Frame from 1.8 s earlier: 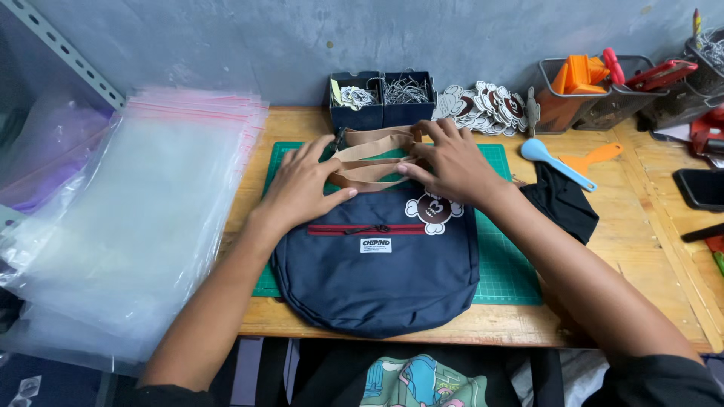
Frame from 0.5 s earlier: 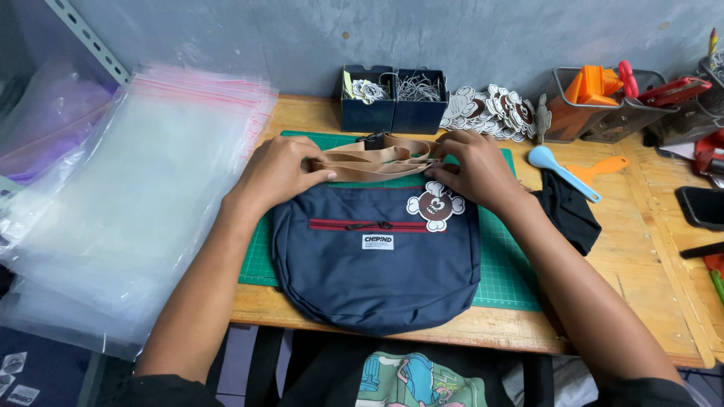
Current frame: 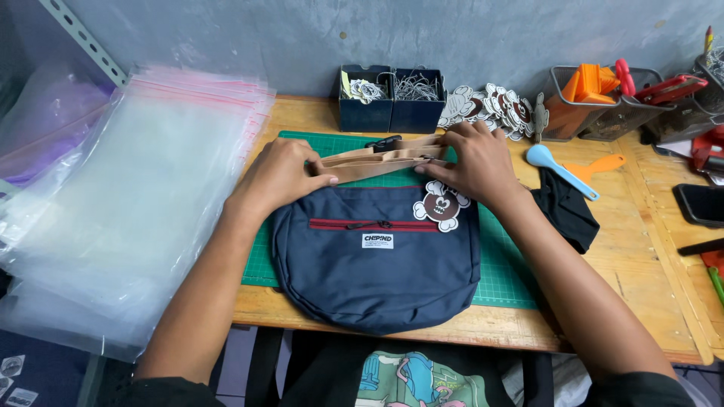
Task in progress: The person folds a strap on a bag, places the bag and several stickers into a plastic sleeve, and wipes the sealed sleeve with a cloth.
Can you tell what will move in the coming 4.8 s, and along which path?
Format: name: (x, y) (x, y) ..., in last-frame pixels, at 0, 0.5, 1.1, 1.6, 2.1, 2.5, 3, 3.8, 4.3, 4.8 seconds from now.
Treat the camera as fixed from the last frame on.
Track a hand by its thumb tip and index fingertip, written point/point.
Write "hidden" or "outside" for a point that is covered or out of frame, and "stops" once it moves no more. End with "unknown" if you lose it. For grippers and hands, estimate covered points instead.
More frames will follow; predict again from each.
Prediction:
navy bag with red zipper and tan strap: (377, 250) (378, 249) (384, 249) (402, 251) (402, 252) (400, 252) (400, 253) (404, 251) (402, 259) (399, 264)
left hand: (335, 180)/(320, 179) (324, 167)/(320, 166) (331, 160)/(333, 155) (348, 158)/(349, 152) (347, 169)/(358, 163) (344, 166)/(356, 157) (347, 171)/(351, 153) (376, 174)/(370, 177) stops
right hand: (421, 167)/(442, 147) (432, 167)/(429, 158) (423, 175)/(425, 158) (450, 159)/(449, 151) (410, 180)/(413, 130) (415, 176)/(420, 145) (422, 170)/(418, 126) (426, 171)/(420, 153) (421, 206)/(421, 219) (439, 210)/(433, 215)

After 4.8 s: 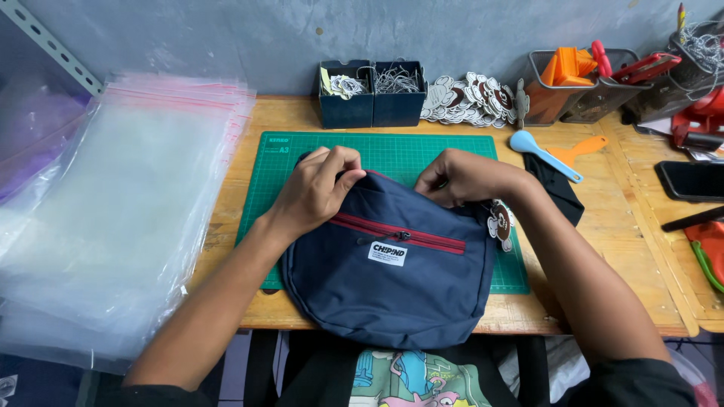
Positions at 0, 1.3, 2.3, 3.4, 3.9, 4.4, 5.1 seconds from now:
navy bag with red zipper and tan strap: (387, 260) (377, 244) (397, 245) (405, 253) (405, 255) (402, 232) (400, 232)
left hand: (362, 171)/(356, 171) (351, 163)/(344, 159) (340, 194)/(316, 201) (373, 207)/(364, 195) (376, 195)/(366, 204) (359, 170)/(344, 165) (409, 222)/(406, 190)
right hand: (424, 204)/(419, 209) (440, 196)/(441, 201) (430, 165)/(434, 171) (399, 192)/(402, 197) (390, 201)/(387, 202) (404, 163)/(421, 170) (402, 178)/(399, 147)

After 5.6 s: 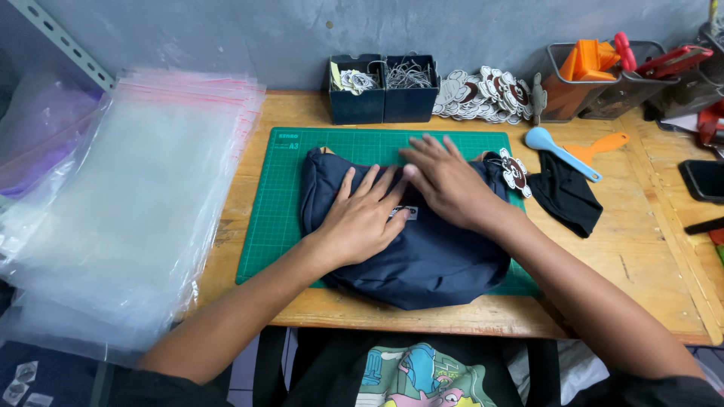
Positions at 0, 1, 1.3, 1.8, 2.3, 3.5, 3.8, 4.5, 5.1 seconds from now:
navy bag with red zipper and tan strap: (405, 227) (402, 209) stops
clear plastic zip sleeve: (136, 190) (136, 190) (136, 190) (119, 189) (111, 191) (288, 163) (282, 163) (282, 156) (274, 165)
left hand: (405, 215)/(407, 181) (416, 255)/(398, 187) (393, 228)/(389, 187) (227, 161)/(217, 157) (223, 160)/(218, 159) (365, 195)/(358, 186) (364, 192)/(358, 185) (372, 169)/(367, 180) (375, 166)/(362, 181)
right hand: (404, 171)/(399, 151) (395, 227)/(406, 182) (390, 220)/(405, 179) (262, 171)/(254, 139) (267, 157)/(258, 132) (393, 166)/(389, 184) (386, 174)/(389, 183) (392, 172)/(399, 155) (381, 185)/(384, 193)

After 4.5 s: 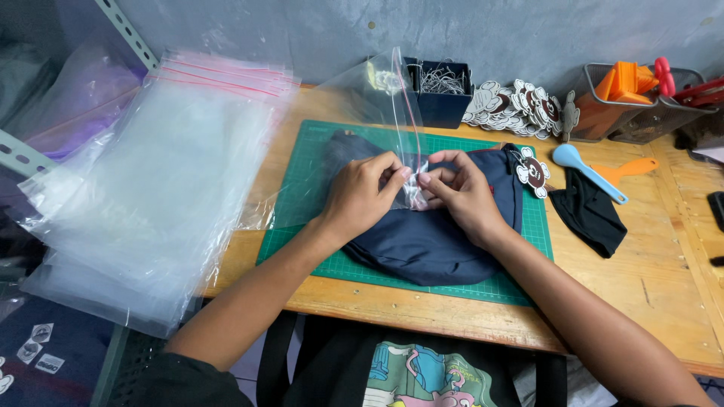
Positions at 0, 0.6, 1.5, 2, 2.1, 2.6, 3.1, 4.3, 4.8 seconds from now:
navy bag with red zipper and tan strap: (425, 214) (425, 214) (425, 214) (425, 214) (425, 214) (425, 214) (425, 214) (433, 229) (414, 205)
clear plastic zip sleeve: (326, 147) (319, 155) (320, 153) (320, 154) (321, 153) (321, 154) (277, 143) (269, 112) (306, 136)
left hand: (405, 170)/(398, 181) (409, 167)/(394, 181) (405, 163)/(389, 181) (408, 165)/(390, 182) (411, 168)/(393, 183) (412, 170)/(391, 183) (352, 145)/(360, 119) (317, 165)/(323, 115) (307, 222)/(349, 200)
right hand: (421, 176)/(429, 160) (410, 187)/(412, 195) (415, 193)/(405, 195) (411, 197)/(405, 199) (409, 191)/(405, 198) (409, 192)/(407, 200) (353, 202)/(344, 199) (401, 180)/(403, 177) (381, 150)/(384, 108)

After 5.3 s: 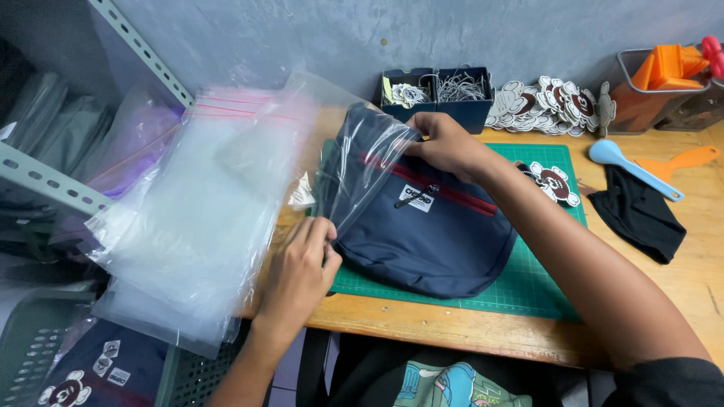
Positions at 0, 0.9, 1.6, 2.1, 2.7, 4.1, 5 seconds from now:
navy bag with red zipper and tan strap: (421, 207) (408, 206) (396, 196) (389, 196) (387, 194) (342, 175) (339, 172)
clear plastic zip sleeve: (317, 153) (310, 160) (337, 161) (340, 165) (356, 173) (345, 175) (348, 172)
left hand: (329, 247)/(333, 240) (348, 258)/(376, 248) (364, 255)/(373, 245) (419, 278)/(385, 244) (414, 281)/(389, 248) (404, 215)/(418, 172) (416, 205)/(439, 151)
right hand: (401, 150)/(399, 141) (391, 182)/(397, 147) (447, 212)/(428, 152) (437, 167)/(433, 156) (502, 249)/(450, 163) (441, 169)/(439, 160) (439, 176)/(430, 152)

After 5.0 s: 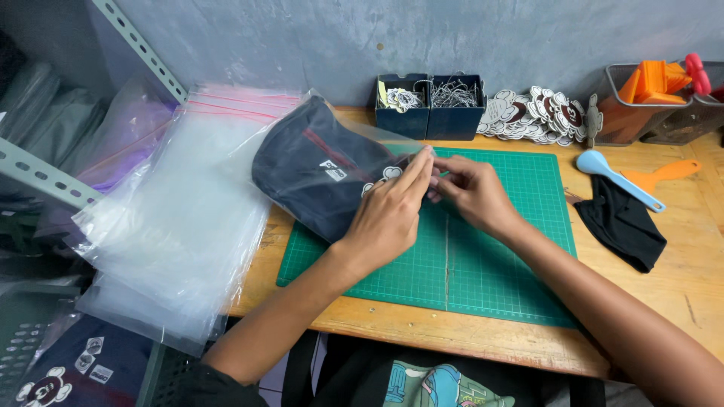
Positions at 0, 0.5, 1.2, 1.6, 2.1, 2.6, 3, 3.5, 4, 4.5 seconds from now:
navy bag with red zipper and tan strap: (333, 175) (335, 175) (340, 186) (342, 196) stops
clear plastic zip sleeve: (342, 175) (343, 175) (350, 187) (353, 198) stops
small stickers with yellow backing: hidden hidden hidden hidden hidden hidden (396, 95) (388, 93) (444, 166) (457, 191)
left hand: (408, 210)/(432, 158) (411, 216)/(436, 162) (427, 236)/(453, 183) (442, 256)/(473, 227) (450, 249)/(470, 231) (384, 116)/(370, 135) (362, 130)/(355, 141) (371, 122)/(377, 121) (435, 165)/(439, 160) (453, 189)/(449, 164)
right hand: (431, 182)/(424, 158) (415, 189)/(412, 160) (434, 171)/(442, 175) (457, 167)/(444, 166) (433, 171)/(447, 172) (417, 96)/(414, 98) (414, 87)/(415, 93) (390, 87)/(393, 89) (443, 167)/(438, 151) (466, 189)/(470, 175)

